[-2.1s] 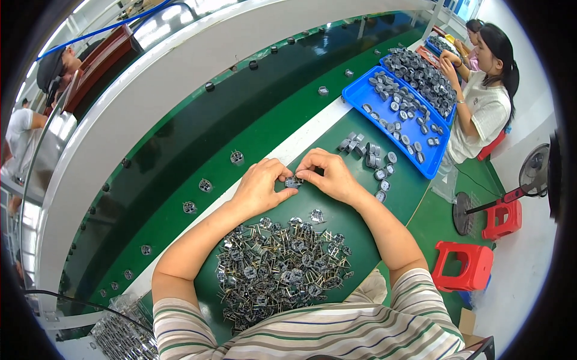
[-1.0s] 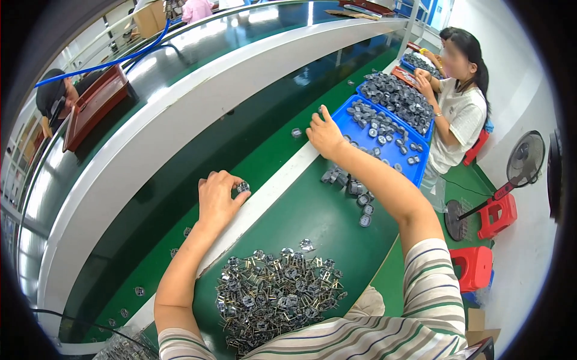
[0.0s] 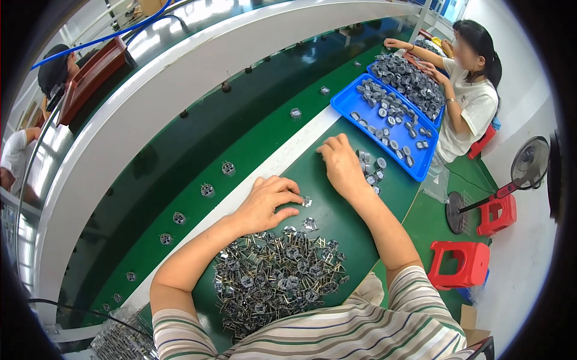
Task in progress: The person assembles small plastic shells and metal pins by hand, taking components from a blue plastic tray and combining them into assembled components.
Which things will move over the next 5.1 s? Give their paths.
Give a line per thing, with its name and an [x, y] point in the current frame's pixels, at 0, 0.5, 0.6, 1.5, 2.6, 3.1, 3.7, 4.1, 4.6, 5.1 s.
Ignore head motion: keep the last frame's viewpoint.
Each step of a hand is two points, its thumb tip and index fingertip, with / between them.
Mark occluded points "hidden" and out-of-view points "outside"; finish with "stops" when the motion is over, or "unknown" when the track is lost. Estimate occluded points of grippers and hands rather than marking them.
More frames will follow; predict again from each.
grey plastic shell: hidden hidden hidden [286, 200] [287, 198] [285, 199] [285, 198] [284, 197] [227, 168] [223, 174]
metal pin insert: [307, 202] [307, 202] [307, 202] [302, 181] [288, 195] [286, 197] [287, 196] [285, 196] [228, 165] [224, 171]
grey plastic shell: [296, 113] [296, 113] [296, 113] [296, 113] [296, 113] [296, 113] [296, 113] [296, 113] [296, 113] [262, 163]
metal pin insert: hidden hidden hidden hidden hidden hidden [299, 223] [296, 224] [306, 192] [302, 190]
grey plastic shell: hidden hidden [279, 187] [272, 209] [275, 198] [275, 199] [274, 200] [266, 205] stops
left hand: [293, 214]/[300, 200] [283, 191]/[285, 180] [283, 194]/[287, 180] [265, 204]/[288, 199] [290, 207]/[283, 192] [292, 207]/[282, 193] [290, 205]/[283, 191] [291, 207]/[288, 192] [237, 174]/[227, 164] [259, 168]/[253, 157]
right hand: [327, 160]/[319, 150] [312, 171]/[307, 161] [317, 170]/[314, 158] [300, 185]/[305, 180] [290, 191]/[294, 187] [291, 193]/[296, 189] [296, 202]/[294, 185] [299, 225]/[302, 211] [309, 190]/[306, 184] [301, 186]/[303, 182]

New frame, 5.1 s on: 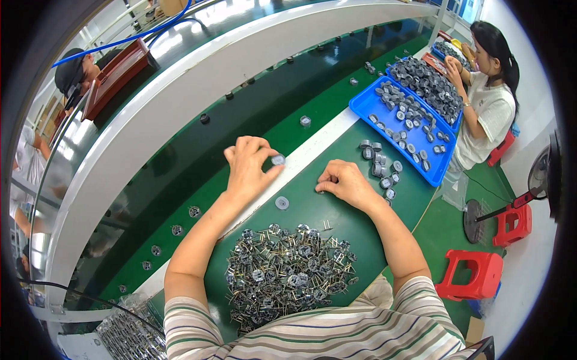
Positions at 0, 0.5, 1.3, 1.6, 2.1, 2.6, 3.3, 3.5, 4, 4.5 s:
grey plastic shell: [229, 179] [205, 201] stops
metal pin insert: [229, 177] [204, 199] stops
grey plastic shell: [278, 160] [302, 190] [254, 157] [247, 165] stops
metal pin insert: [319, 190] [302, 187] [255, 155] [247, 163] stops
grey plastic shell: [282, 203] [282, 203] [282, 203] [283, 202] [300, 194] [299, 194] [297, 195] [295, 189] [248, 160] [236, 169]
metal pin insert: [326, 226] [326, 226] [319, 195] [317, 188] [320, 187] [314, 182] [298, 193] [296, 187] [248, 159] [236, 168]
grey plastic shell: [305, 121] [305, 121] [305, 121] [305, 121] [305, 121] [305, 121] [305, 121] [305, 121] [305, 121] [291, 178]
metal pin insert: hidden hidden hidden hidden hidden hidden hidden [303, 228] [302, 226] [311, 193]
left hand: [279, 167]/[273, 156] [303, 199]/[300, 184] [262, 173]/[258, 150] [284, 219]/[296, 203] [301, 189]/[300, 176] [306, 212]/[296, 190] [305, 206]/[294, 190] [300, 198]/[292, 184] [254, 166]/[248, 146] [294, 185]/[297, 171]
right hand: [319, 186]/[322, 182] [307, 184]/[310, 182] [318, 201]/[320, 196] [317, 185]/[320, 181] [319, 184]/[323, 181] [318, 176]/[323, 174] [305, 192]/[310, 188] [307, 193]/[311, 185] [303, 234]/[301, 223] [312, 197]/[311, 187]

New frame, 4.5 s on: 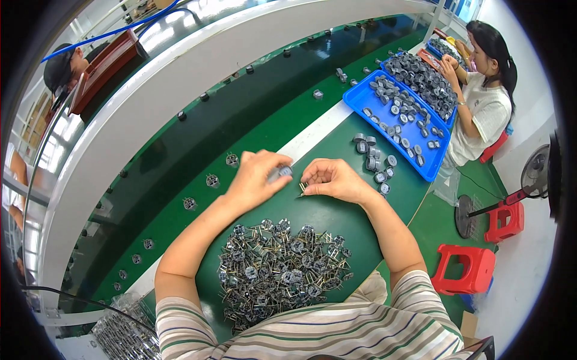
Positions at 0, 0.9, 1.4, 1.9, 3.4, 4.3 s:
grey plastic shell: [284, 172] [291, 184] [293, 184] [295, 184] [191, 196] [191, 196]
metal pin insert: [303, 187] [316, 173] [325, 171] [299, 179] [191, 194] [191, 194]
left hand: [286, 179]/[288, 165] [292, 197]/[294, 177] [294, 196]/[295, 174] [298, 195]/[292, 178] [293, 190]/[291, 172] [296, 189]/[289, 180]
right hand: [304, 192]/[304, 181] [326, 164]/[319, 156] [315, 174]/[317, 167] [301, 176]/[303, 173] [300, 190]/[304, 185] [317, 173]/[320, 169]

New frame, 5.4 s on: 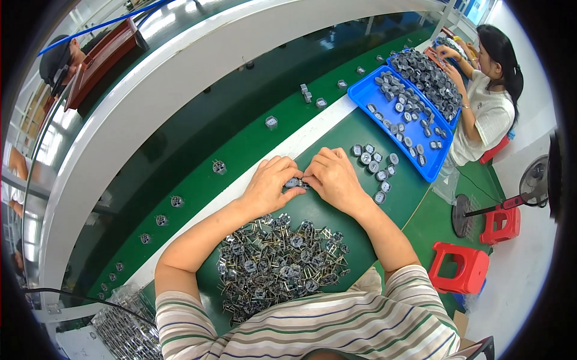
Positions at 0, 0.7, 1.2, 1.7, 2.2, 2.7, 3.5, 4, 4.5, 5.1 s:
grey plastic shell: [302, 184] [249, 143] [237, 154] stops
metal pin insert: [302, 182] [250, 141] [237, 152] stops
grey plastic shell: [291, 183] [252, 181] [227, 180] [262, 186] [282, 192] [282, 194] [282, 194] [275, 195] [221, 163] hidden
metal pin insert: hidden [300, 187] [318, 174] [314, 173] [283, 189] [281, 192] [281, 190] [274, 194] [220, 162] hidden
grey plastic shell: [271, 122] [271, 122] [271, 122] [271, 122] [271, 122] [271, 122] [271, 122] [271, 122] [237, 147] [207, 171]
metal pin insert: hidden hidden hidden hidden hidden hidden hidden hidden [286, 222] [286, 210]
left hand: [302, 192]/[300, 177] [252, 150]/[247, 143] [224, 175]/[237, 163] [261, 191]/[267, 175] [288, 198]/[281, 183] [290, 198]/[281, 184] [289, 200]/[282, 186] [292, 199]/[286, 185] [243, 162]/[237, 150] [219, 172]/[215, 158]
right hand: [308, 179]/[312, 176] [304, 180]/[305, 177] [322, 168]/[323, 166] [312, 176]/[309, 171] [288, 186]/[293, 182] [289, 185]/[292, 181] [293, 176]/[296, 174] [290, 184]/[295, 181] [294, 227]/[290, 215] [296, 213]/[297, 207]

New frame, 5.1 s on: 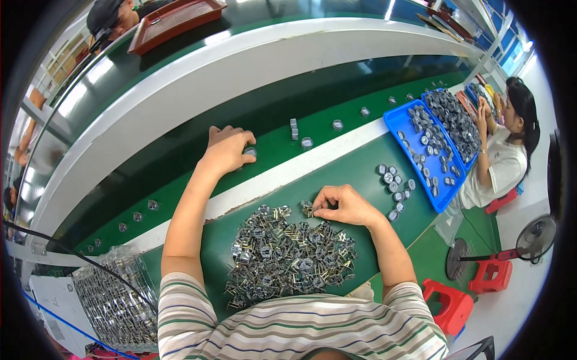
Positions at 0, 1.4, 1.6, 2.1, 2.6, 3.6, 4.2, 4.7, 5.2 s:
grey plastic shell: [250, 153] [316, 184] [319, 186] [314, 184] [241, 137] hidden hidden hidden [213, 163]
metal pin insert: [307, 209] [338, 178] [331, 181] [315, 182] [240, 136] hidden hidden hidden [213, 161]
cluster of grey plastic shells: [294, 129] [294, 129] [294, 129] [294, 129] [294, 129] [338, 183] [453, 132] hidden hidden
grey plastic shell: [307, 143] [307, 143] [307, 143] [307, 143] [307, 143] [307, 143] [307, 143] [278, 159] [279, 168]
left hand: [251, 160]/[250, 145] [308, 194]/[308, 177] [312, 197]/[309, 180] [310, 196]/[307, 181] [242, 143]/[236, 133] [294, 188]/[292, 176] [253, 169]/[254, 159] [247, 170]/[248, 159] [273, 173]/[275, 162]
right hand: [317, 213]/[317, 208] [335, 180]/[335, 173] [329, 180]/[331, 177] [315, 186]/[319, 181] [303, 210]/[301, 204] [317, 180]/[311, 170] [450, 127]/[452, 123] [433, 133]/[433, 125] [305, 216]/[302, 206]

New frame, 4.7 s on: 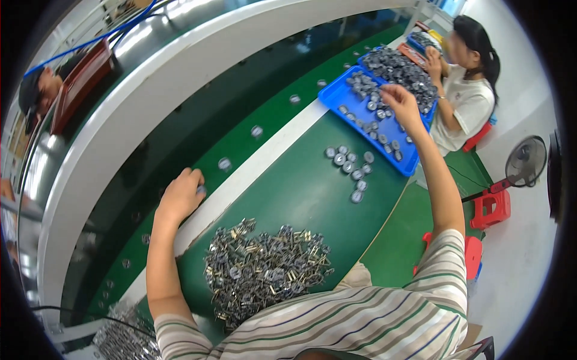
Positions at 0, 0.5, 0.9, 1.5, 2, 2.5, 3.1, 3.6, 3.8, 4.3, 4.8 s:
grey plastic shell: [201, 190] [216, 190] [245, 193] [262, 197] [264, 205] [268, 197] [255, 199] [188, 176] [180, 185] stops
metal pin insert: hidden [229, 239] [250, 204] [261, 204] [264, 196] [268, 189] [240, 203] [180, 180] stops
grey plastic shell: [225, 164] [225, 164] [225, 164] [225, 164] [225, 164] [225, 164] [225, 164] [225, 164] [187, 202] [250, 201] [261, 200]
metal pin insert: hidden hidden hidden [272, 203] [277, 216] [277, 216] [277, 216] [274, 209] [275, 206] [275, 199] [269, 193]
left hand: [200, 195]/[198, 184] [221, 193]/[220, 181] [252, 198]/[251, 186] [273, 210]/[267, 192] [274, 216]/[266, 208] [272, 205]/[264, 188] [268, 204]/[262, 189] [211, 172]/[200, 161] [195, 207]/[189, 184] [260, 205]/[259, 190] [269, 205]/[259, 192]
right hand: [382, 96]/[380, 88] [265, 226]/[258, 217] [280, 193]/[267, 188] [283, 203]/[275, 193] [288, 179]/[283, 172] [284, 180]/[285, 176] [268, 195]/[268, 187] [276, 209]/[276, 208] [278, 192]/[278, 189] [278, 202]/[277, 198] [273, 191]/[275, 187]

